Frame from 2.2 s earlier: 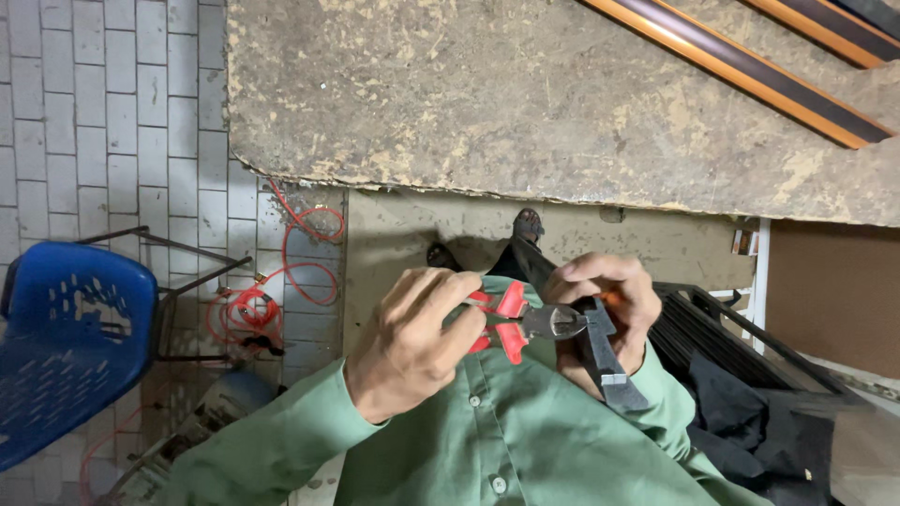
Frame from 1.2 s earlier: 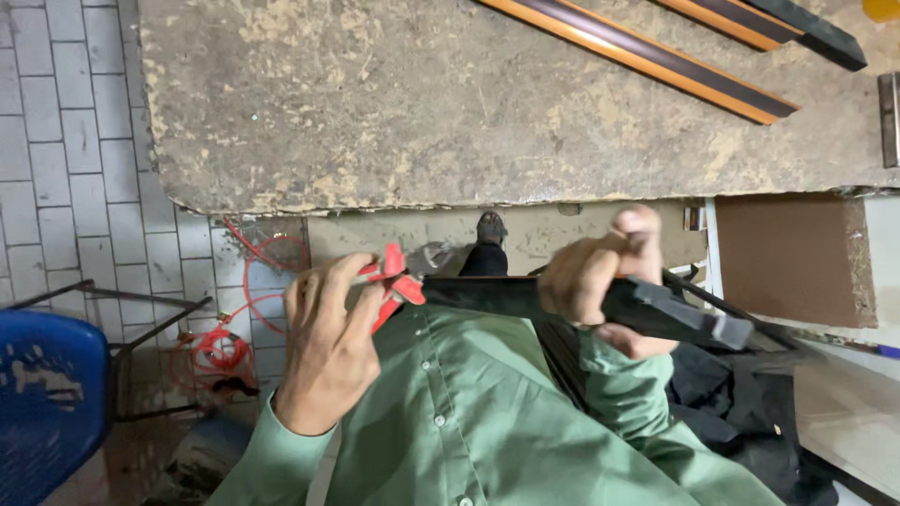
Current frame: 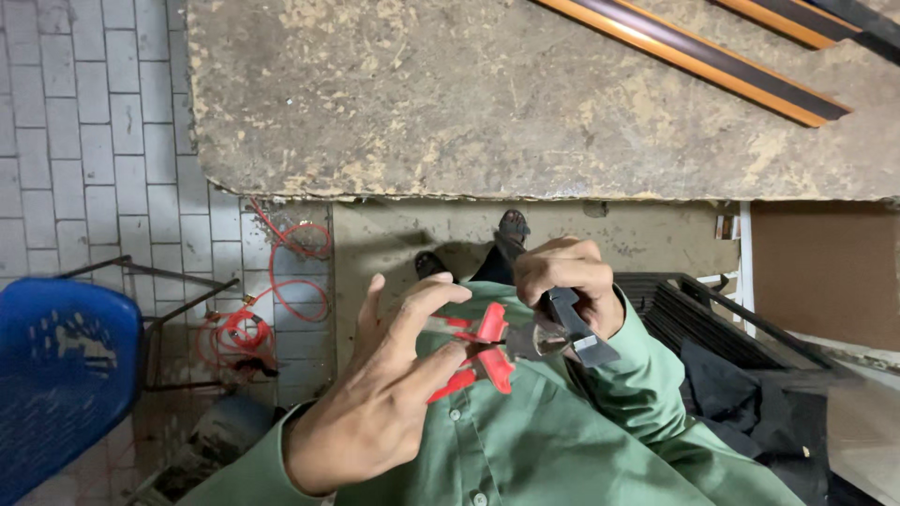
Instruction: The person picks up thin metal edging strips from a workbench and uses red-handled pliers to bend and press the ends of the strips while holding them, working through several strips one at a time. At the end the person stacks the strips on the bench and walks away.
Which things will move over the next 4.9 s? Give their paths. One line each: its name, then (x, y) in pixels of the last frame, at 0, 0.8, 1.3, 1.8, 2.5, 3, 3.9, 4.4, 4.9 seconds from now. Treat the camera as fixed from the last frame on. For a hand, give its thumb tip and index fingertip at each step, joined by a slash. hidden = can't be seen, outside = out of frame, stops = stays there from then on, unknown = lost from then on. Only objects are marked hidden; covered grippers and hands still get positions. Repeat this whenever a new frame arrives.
red-handled pliers: (492, 344) (460, 348) (464, 366) (478, 391) (477, 392) (450, 350) (451, 387) (472, 391) (476, 388)
short brown and orange strip: (557, 298) (547, 313) (537, 313) (552, 334) (545, 341) (581, 321) (536, 340) (542, 345) (548, 344)
left hand: (424, 392)/(457, 360) (379, 400)/(433, 357) (392, 399)/(427, 365) (423, 405)/(437, 390) (454, 408)/(484, 394) (407, 360)/(415, 336) (401, 405)/(434, 368) (434, 411)/(431, 385) (442, 385)/(435, 356)
right hand: (530, 315)/(534, 299) (528, 311)/(526, 304) (513, 333)/(512, 312) (520, 338)/(542, 337) (520, 347)/(534, 339) (572, 370)/(570, 322) (523, 364)/(528, 343) (525, 378)/(531, 349) (532, 376)/(536, 347)

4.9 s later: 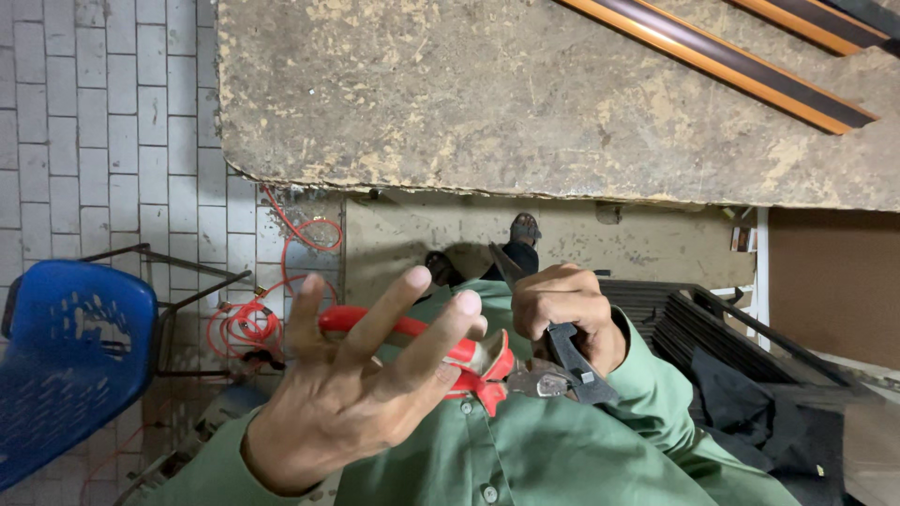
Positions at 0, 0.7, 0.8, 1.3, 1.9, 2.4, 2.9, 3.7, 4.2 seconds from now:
red-handled pliers: (485, 372) (441, 321) (454, 338) (474, 369) (466, 372) (473, 371) (487, 379) (471, 346) (452, 343)
short brown and orange strip: (558, 335) (553, 324) (549, 324) (541, 325) (541, 332) (538, 339) (552, 347) (571, 336) (555, 320)
left hand: (451, 368)/(445, 340) (378, 365)/(412, 317) (388, 375)/(424, 336) (399, 397)/(434, 367) (386, 396)/(428, 371) (384, 412)/(437, 375) (414, 402)/(444, 385) (446, 351)/(447, 334) (434, 373)/(442, 344)
right hand: (541, 365)/(546, 338) (541, 345)/(540, 323) (533, 348)/(538, 324) (511, 370)/(524, 333) (518, 366)/(519, 331) (519, 362)/(523, 333) (529, 381)/(536, 344) (550, 364)/(539, 330) (548, 412)/(519, 309)

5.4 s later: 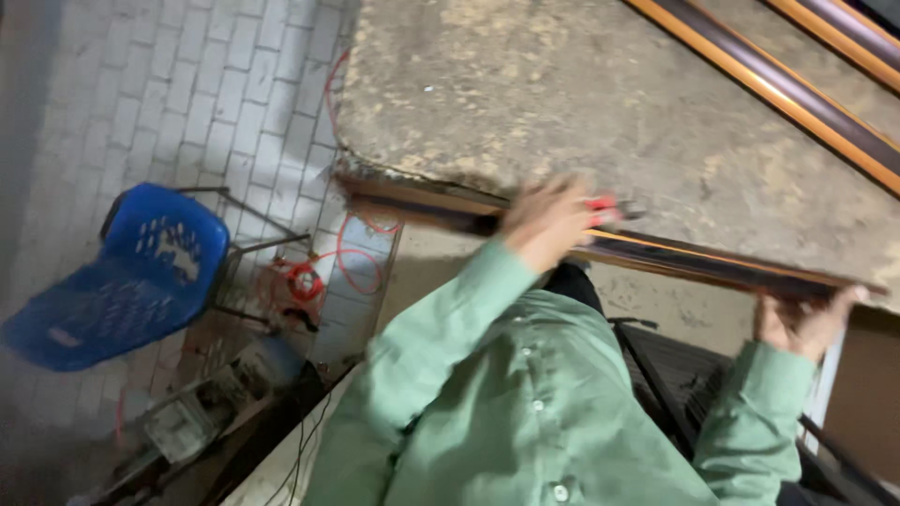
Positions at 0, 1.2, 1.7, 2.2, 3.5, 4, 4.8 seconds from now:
red-handled pliers: (599, 211) (498, 233) (447, 265) (439, 288) (565, 204) (504, 180) (442, 190)
short brown and orange strip: (612, 246) (704, 215) (858, 59) outside outside stops
long brown and orange strip: (861, 131) (861, 131) (861, 131) (861, 131) (619, 196) (588, 191) (788, 250)
left hand: (587, 246)/(597, 222) (509, 249)/(503, 231) (463, 270)/(446, 261) (456, 291)/(438, 290) (590, 208)/(582, 164) (530, 184)/(517, 163) (456, 213)/(441, 201)
right hand: (884, 277)/(839, 246) (684, 265)/(709, 217) (804, 123)/(822, 80) (803, 46)/outside (675, 324)/(665, 275) (682, 311)/(673, 260) (535, 240)/(539, 223)

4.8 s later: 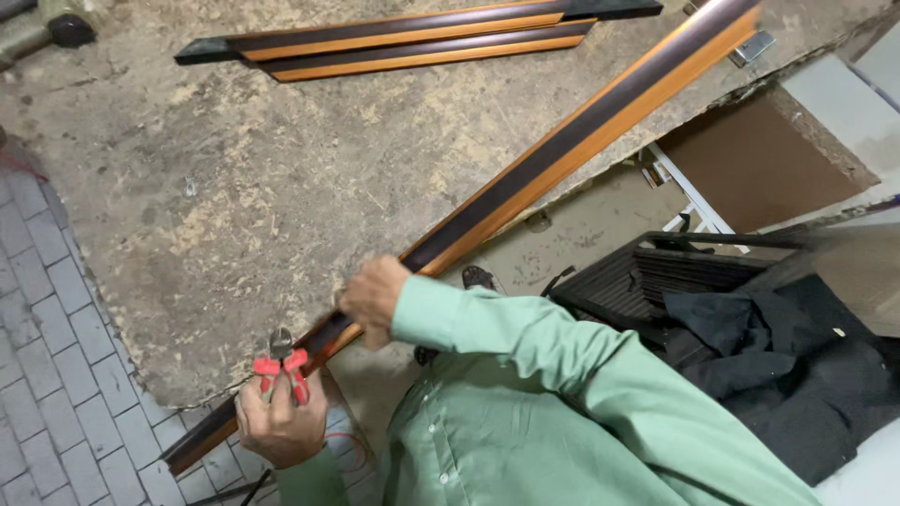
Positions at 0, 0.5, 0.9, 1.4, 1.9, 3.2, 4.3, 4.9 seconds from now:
red-handled pliers: (281, 365) (309, 421) (343, 427) (336, 397) (396, 427) (374, 454) (395, 463) (392, 476)
long brown and orange strip: (457, 235) (433, 191) (475, 229) (420, 341) (438, 374) (407, 393) (411, 413) (423, 425)
left hand: (311, 369)/(288, 374) (344, 429)/(323, 420) (373, 443)/(356, 427) (344, 458)/(342, 402) outside/(381, 436) outside/(346, 472) outside/(376, 485) outside/(357, 505)
right hand: (383, 331)/(376, 317) (367, 334)/(367, 323) (554, 83)/(507, 84) (447, 387)/(425, 333) (487, 422)/(432, 362) (462, 460)/(413, 382) (451, 440)/(434, 409) (462, 442)/(447, 419)

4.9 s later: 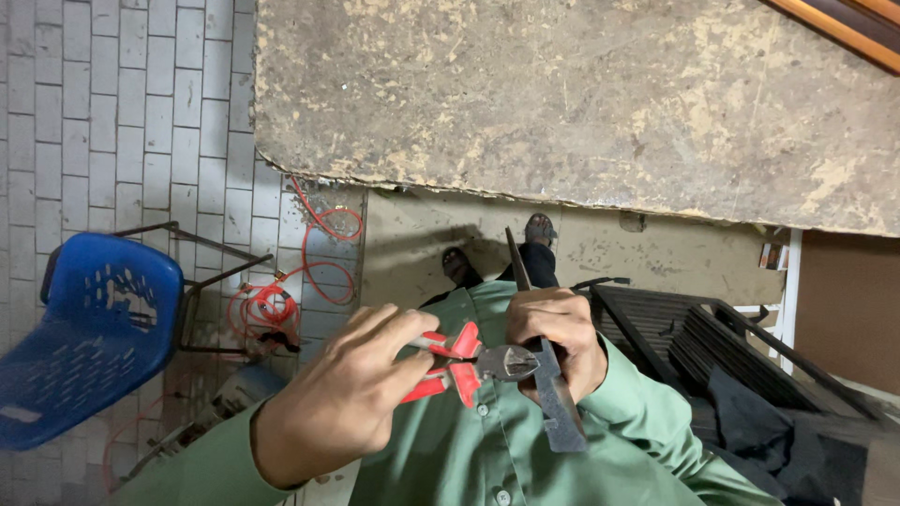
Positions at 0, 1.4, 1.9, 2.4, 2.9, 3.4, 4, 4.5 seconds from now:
red-handled pliers: (461, 363) (470, 349) (457, 370) (434, 387) (435, 386) (455, 378) (467, 374) (484, 336)
long brown and orange strip: (541, 349) (540, 311) (526, 320) (519, 329) (512, 333) (517, 335) (523, 332) (533, 327)
left hand: (398, 387)/(418, 363) (398, 383)/(424, 358) (363, 401)/(410, 370) (345, 405)/(388, 380) (372, 399)/(365, 386) (414, 389)/(431, 373) (432, 386)/(440, 365) (455, 361)/(478, 347)
right hand: (526, 375)/(528, 348) (510, 317)/(521, 300) (505, 327)/(504, 313) (499, 332)/(501, 322) (485, 354)/(497, 330) (495, 359)/(506, 337) (506, 342)/(521, 332) (508, 361)/(515, 310)

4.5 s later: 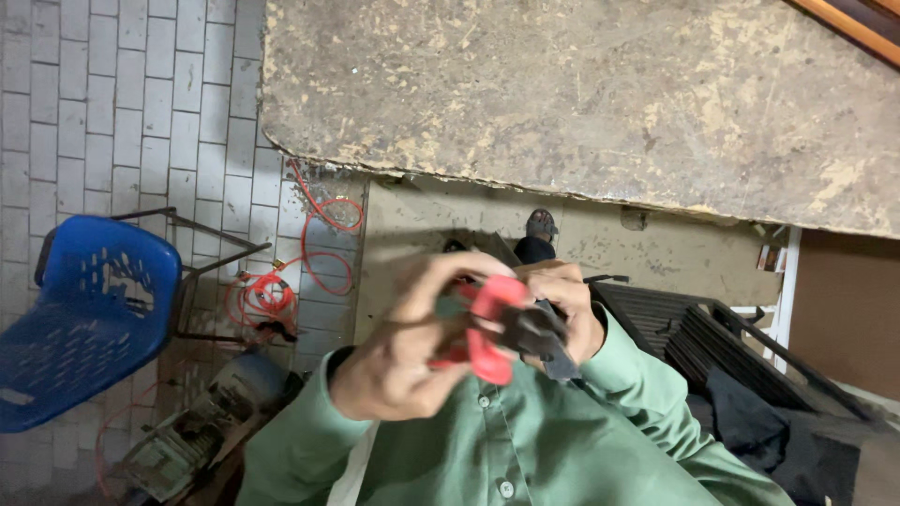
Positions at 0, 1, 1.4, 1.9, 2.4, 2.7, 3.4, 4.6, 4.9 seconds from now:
red-handled pliers: (491, 326) (495, 305) (398, 154) outside outside outside outside outside hidden
short brown and orange strip: outside outside outside outside outside outside outside (707, 4) (671, 69)
long brown and orange strip: (543, 318) (617, 277) (671, 307) (660, 293) (650, 289) (660, 265) (712, 141) (704, 136) (669, 187)
short brown and orange strip: (852, 28) (852, 28) (852, 28) (852, 28) (852, 28) (852, 28) (852, 28) outside (749, 41)
long black strip: hidden outside outside outside outside outside outside outside (699, 61)
left hand: (465, 349)/(490, 335) (473, 320)/(495, 304) (390, 164)/(395, 149) (472, 276)/(478, 221) (445, 252)/(447, 192) (470, 230)/(471, 214) (601, 120)/(622, 66) (593, 89)/(611, 72) (557, 150)/(574, 132)
right hand: (516, 351)/(525, 301) (590, 289)/(611, 271) (737, 348)/(774, 335) (859, 347)/(865, 344) outside outside outside (713, 100)/(729, 11) (692, 142)/(688, 69)

